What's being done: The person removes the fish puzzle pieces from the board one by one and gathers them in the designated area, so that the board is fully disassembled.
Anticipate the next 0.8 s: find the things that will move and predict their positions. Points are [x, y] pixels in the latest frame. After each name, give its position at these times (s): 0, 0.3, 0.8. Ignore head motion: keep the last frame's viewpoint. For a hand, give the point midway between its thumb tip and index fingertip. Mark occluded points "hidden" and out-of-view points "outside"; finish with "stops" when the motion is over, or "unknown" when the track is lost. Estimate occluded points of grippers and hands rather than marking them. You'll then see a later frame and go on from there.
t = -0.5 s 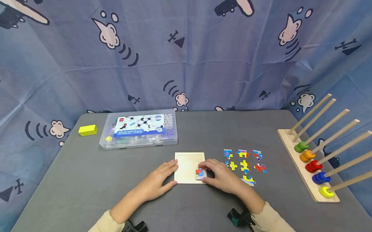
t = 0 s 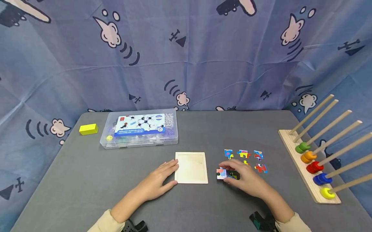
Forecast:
red and blue puzzle piece: [221, 173] [238, 175] [262, 179]
right hand: [227, 173] [244, 174] [267, 176]

